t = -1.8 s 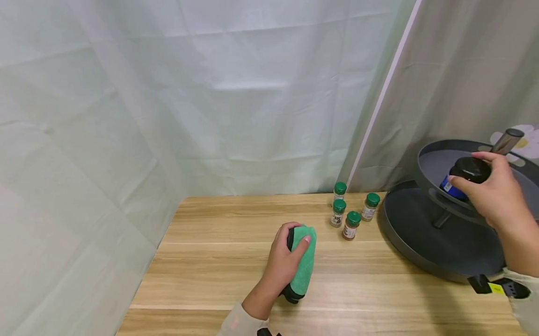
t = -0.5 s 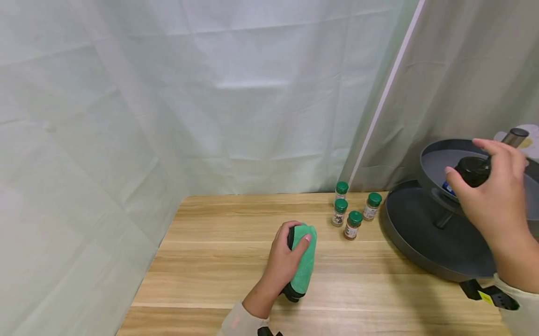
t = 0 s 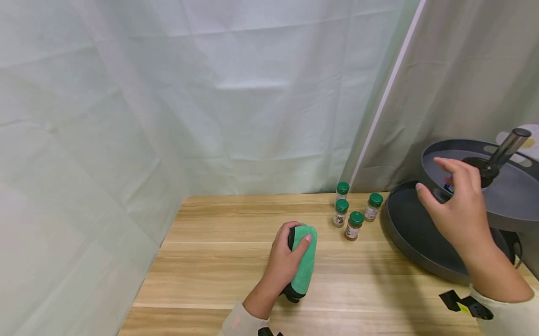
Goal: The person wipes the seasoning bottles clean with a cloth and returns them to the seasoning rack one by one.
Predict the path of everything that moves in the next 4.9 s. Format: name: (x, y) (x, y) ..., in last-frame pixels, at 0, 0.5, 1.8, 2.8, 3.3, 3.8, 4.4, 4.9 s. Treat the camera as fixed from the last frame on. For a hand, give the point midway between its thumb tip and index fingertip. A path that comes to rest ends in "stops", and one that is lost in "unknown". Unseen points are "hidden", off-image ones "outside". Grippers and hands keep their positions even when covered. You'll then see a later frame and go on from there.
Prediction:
green-capped red spice bottle: (355, 225) (355, 225) (354, 224) (333, 240) (334, 241) (332, 249) (328, 252) (333, 245)
right hand: (419, 174) (379, 200) (345, 219) (317, 238) (314, 240) (310, 247) (308, 253) (314, 245)

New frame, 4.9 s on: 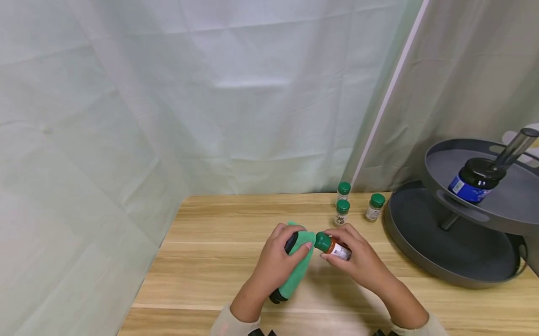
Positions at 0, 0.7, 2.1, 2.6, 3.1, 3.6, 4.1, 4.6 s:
folded green and black cloth: (296, 262) (297, 263) (297, 264) (296, 262) (299, 262) (310, 270) (319, 276) (309, 269)
green-capped red spice bottle: (333, 247) (329, 255) (332, 248) (331, 253) (328, 251) (333, 252) (343, 243) (332, 252)
left hand: (301, 238) (303, 239) (302, 238) (297, 232) (293, 225) (308, 237) (322, 250) (307, 236)
right hand: (313, 247) (308, 255) (311, 247) (309, 252) (311, 247) (321, 240) (338, 228) (321, 236)

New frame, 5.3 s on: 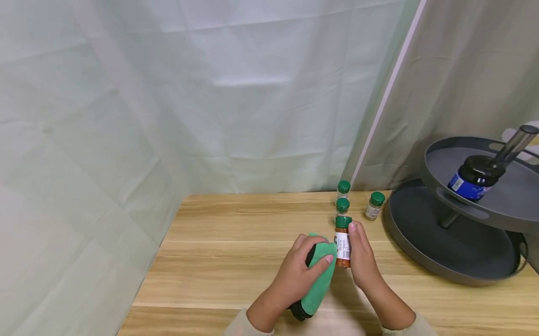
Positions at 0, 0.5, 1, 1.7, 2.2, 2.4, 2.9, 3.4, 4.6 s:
folded green and black cloth: (318, 275) (314, 272) (307, 267) (317, 274) (310, 268) (307, 265) (316, 273) stops
green-capped red spice bottle: (343, 242) (338, 243) (330, 254) (344, 241) (333, 248) (329, 252) (342, 245) stops
left hand: (322, 250) (316, 243) (306, 234) (321, 248) (309, 237) (305, 233) (319, 246) (319, 246) (323, 250)
right hand: (338, 226) (329, 228) (318, 237) (339, 226) (324, 230) (318, 235) (334, 229) (335, 227) (342, 226)

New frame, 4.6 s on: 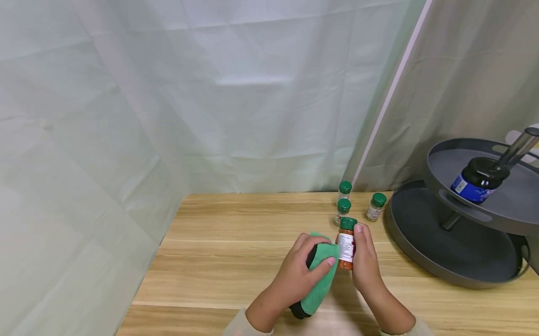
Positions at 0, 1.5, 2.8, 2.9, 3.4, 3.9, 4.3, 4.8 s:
folded green and black cloth: (319, 276) (317, 276) (315, 273) (317, 275) (313, 271) (307, 267) (316, 273) (315, 275)
green-capped red spice bottle: (346, 244) (345, 244) (340, 246) (343, 244) (337, 247) (330, 254) (340, 246) (343, 243)
left hand: (324, 251) (322, 251) (319, 246) (321, 249) (316, 243) (307, 234) (321, 248) (318, 247)
right hand: (344, 227) (340, 228) (336, 230) (341, 229) (331, 231) (319, 237) (334, 230) (335, 227)

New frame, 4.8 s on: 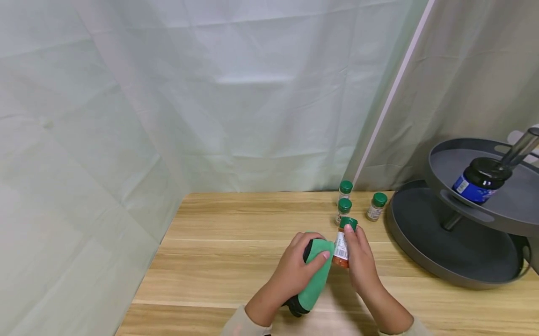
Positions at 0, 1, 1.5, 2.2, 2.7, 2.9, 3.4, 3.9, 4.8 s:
green-capped red spice bottle: (344, 243) (349, 231) stops

